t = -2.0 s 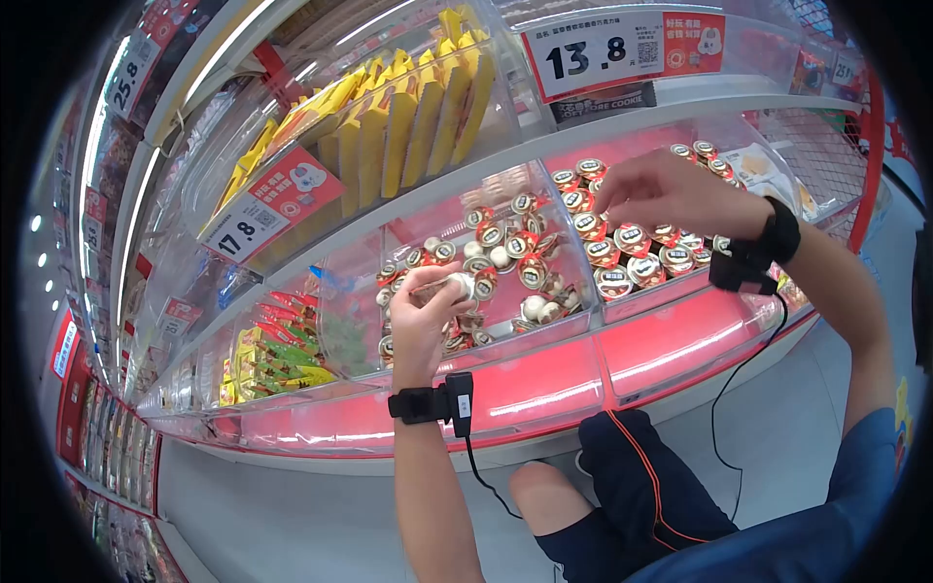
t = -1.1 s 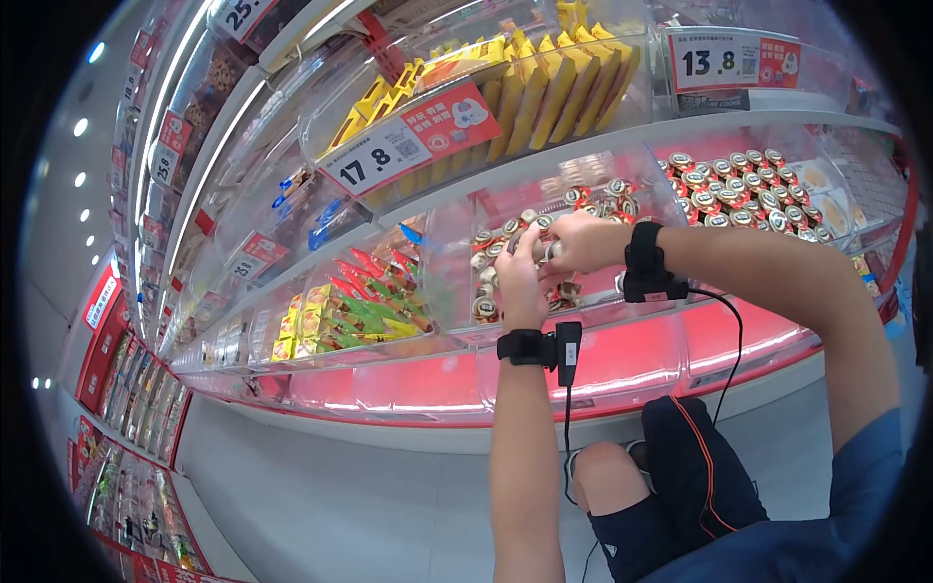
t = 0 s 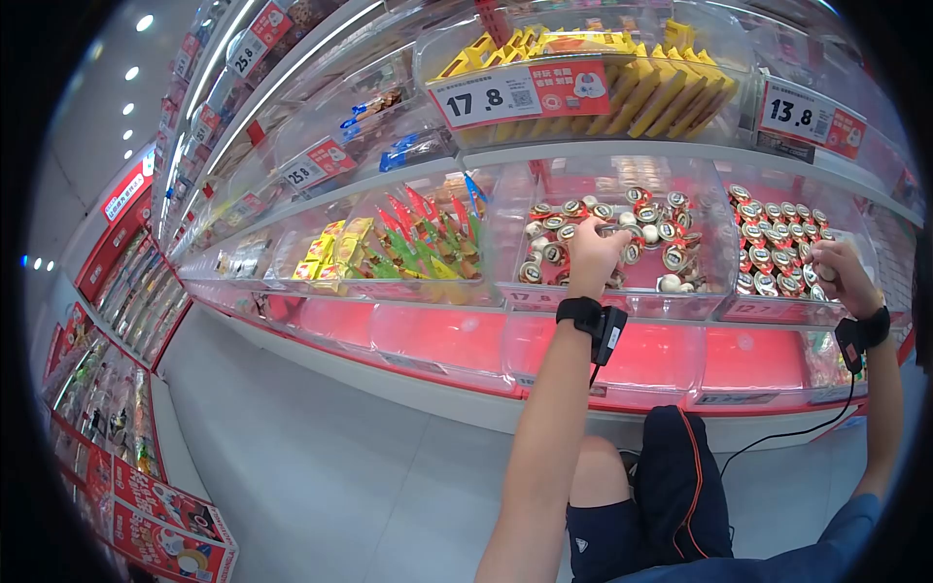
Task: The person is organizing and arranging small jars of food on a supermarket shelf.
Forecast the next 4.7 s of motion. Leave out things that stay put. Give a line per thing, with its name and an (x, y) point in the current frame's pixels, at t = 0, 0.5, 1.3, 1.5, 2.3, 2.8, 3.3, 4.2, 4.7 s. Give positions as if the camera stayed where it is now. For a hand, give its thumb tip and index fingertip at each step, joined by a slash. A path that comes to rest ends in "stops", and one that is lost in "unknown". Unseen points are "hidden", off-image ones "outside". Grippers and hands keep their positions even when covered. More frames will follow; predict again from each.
small red snack cup with gold lid: (825, 271) (808, 233) (782, 189) (785, 189) (771, 216) stops
small red snack cup with gold lid: (609, 229) (611, 221) (607, 229) (602, 231) (605, 234) (603, 234) (604, 234) (617, 226) (719, 188)
left hand: (627, 235)/(618, 235) (621, 227)/(606, 221) (627, 234)/(613, 233) (626, 234)/(617, 232) (633, 234)/(623, 233) (634, 236)/(624, 236) (635, 236)/(624, 235) (653, 236)/(632, 195) (640, 272)/(622, 246)
right hand: (818, 249)/(815, 261) (838, 231)/(830, 229) (788, 189)/(783, 187) (790, 193)/(783, 190) (771, 209)/(765, 210) (770, 217)/(766, 216) (769, 218)/(767, 213) (635, 227)/(633, 231) (727, 189)/(716, 192)

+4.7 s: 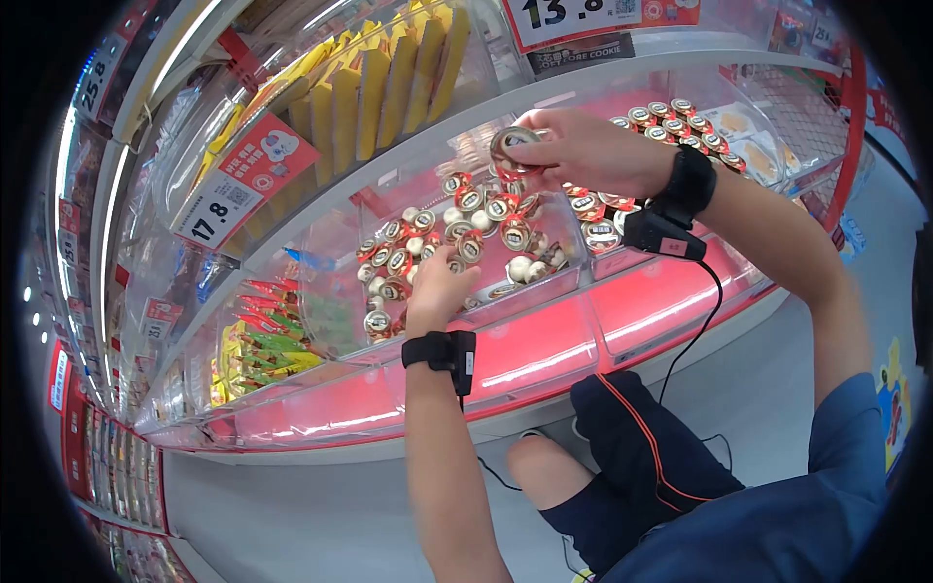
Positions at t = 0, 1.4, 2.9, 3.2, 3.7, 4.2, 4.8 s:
small red snack cup with gold lid: (513, 147) (620, 118) (595, 121) stops
small red snack cup with gold lid: hidden hidden hidden hidden (456, 263) (448, 251) (460, 220)
left hand: (477, 272)/(452, 250) (489, 300)/(463, 258) (497, 300)/(483, 263) (499, 299)/(483, 269) (483, 267)/(475, 256) (480, 257)/(466, 238) (457, 242)/(447, 224)
right hand: (513, 150)/(506, 156) (597, 116)/(593, 117) (701, 183)/(696, 168) (700, 182)/(696, 171) (702, 183)/(697, 175) (694, 221)/(686, 203) (457, 233)/(460, 228)

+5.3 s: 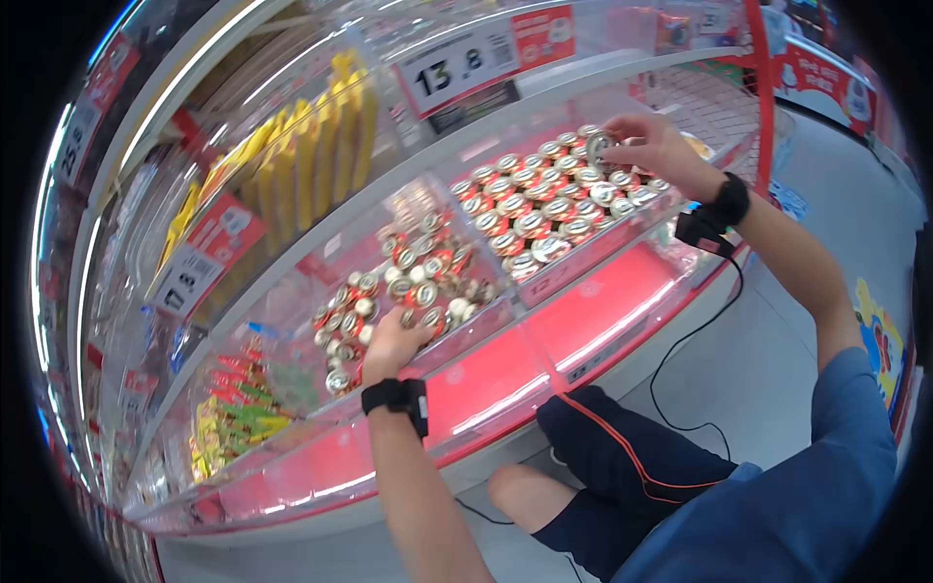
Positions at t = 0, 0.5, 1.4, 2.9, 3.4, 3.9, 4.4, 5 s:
small red snack cup with gold lid: (599, 147) (600, 188) (595, 219) stops
small red snack cup with gold lid: hidden (417, 324) (419, 322) (417, 319) (414, 300) (410, 282) (622, 143) (590, 182)
left hand: (433, 333)/(412, 316) (443, 340)/(429, 322) (446, 336)/(434, 319) (438, 340)/(431, 318) (443, 334)/(423, 314) (431, 333)/(423, 320) (438, 338)/(431, 321) (443, 338)/(434, 322)
right hand: (608, 154)/(600, 141) (607, 187)/(608, 183) (605, 195)/(609, 202) (619, 160)/(613, 147) (426, 330)/(422, 323) (436, 313)/(425, 297) (606, 158)/(615, 149) (577, 193)/(581, 176)

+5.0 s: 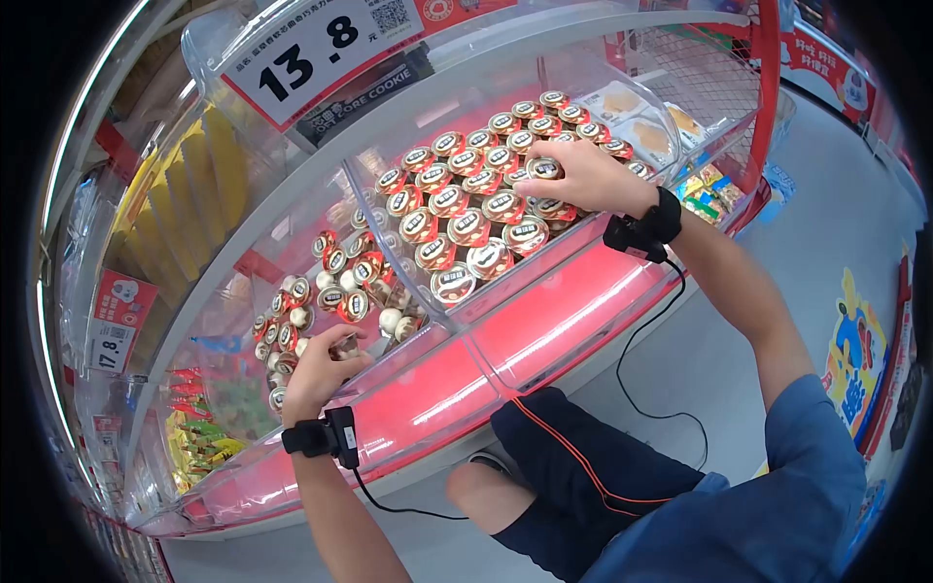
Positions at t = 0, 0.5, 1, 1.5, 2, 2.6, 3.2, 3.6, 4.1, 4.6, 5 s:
right hand: (524, 187)/(534, 161) (539, 171)/(535, 163) (538, 174)/(534, 161) (546, 169)/(545, 162) (540, 181)/(540, 168) (544, 171)/(542, 165) (546, 171)/(547, 163) (540, 183)/(543, 165) (542, 180)/(541, 168) (545, 178)/(548, 169) (569, 171)/(578, 169)

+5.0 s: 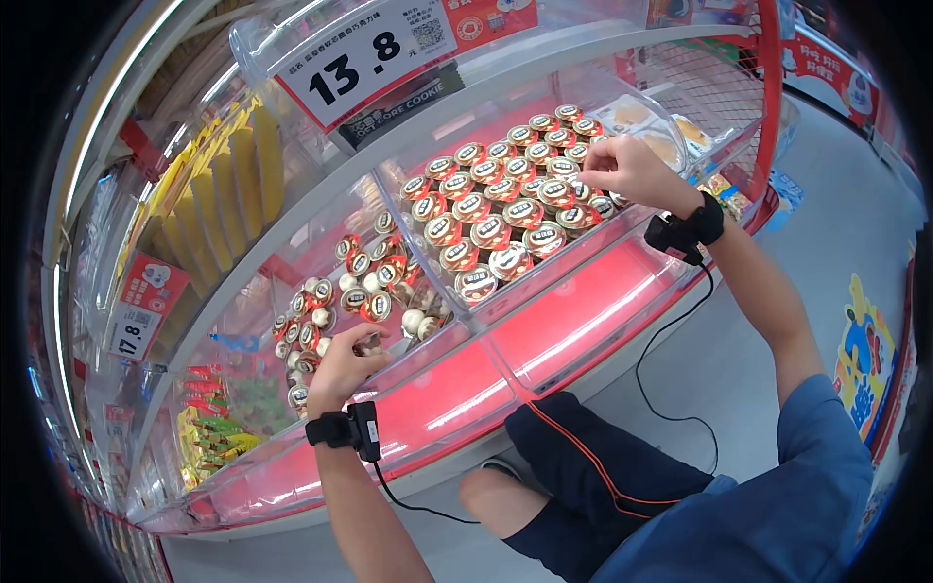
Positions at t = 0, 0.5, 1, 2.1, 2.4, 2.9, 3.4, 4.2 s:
right hand: (584, 180)/(593, 178) (596, 220)/(606, 213) (590, 221)/(597, 212) (583, 187)/(600, 203) (575, 179)/(594, 193) (560, 178)/(577, 192) (561, 183)/(574, 196) (563, 189)/(579, 204)

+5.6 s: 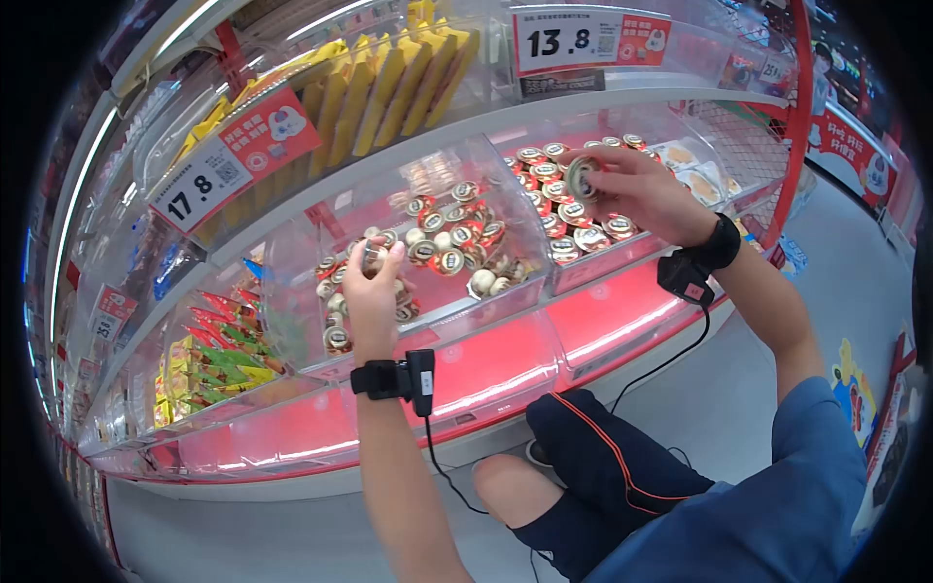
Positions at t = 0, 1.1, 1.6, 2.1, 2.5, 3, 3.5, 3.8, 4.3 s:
small red snack cup with gold lid: (585, 178) (605, 174) stops
small red snack cup with gold lid: (375, 257) (386, 255) (388, 254) (401, 247) (413, 246) (557, 169) (597, 143) (598, 151) (595, 155)
left hand: (398, 246)/(390, 244) (413, 248)/(403, 242) (415, 248)/(405, 241) (429, 247)/(408, 229) (436, 253)/(410, 231) (427, 262)/(408, 262) (425, 261)/(414, 271) stops
right hand: (590, 173)/(565, 161) (606, 172)/(612, 178) (612, 177)/(610, 174) (613, 163)/(614, 162) (413, 247)/(439, 259) (562, 163)/(554, 181) (595, 141)/(598, 146) (593, 151)/(599, 160) (592, 153)/(595, 161)

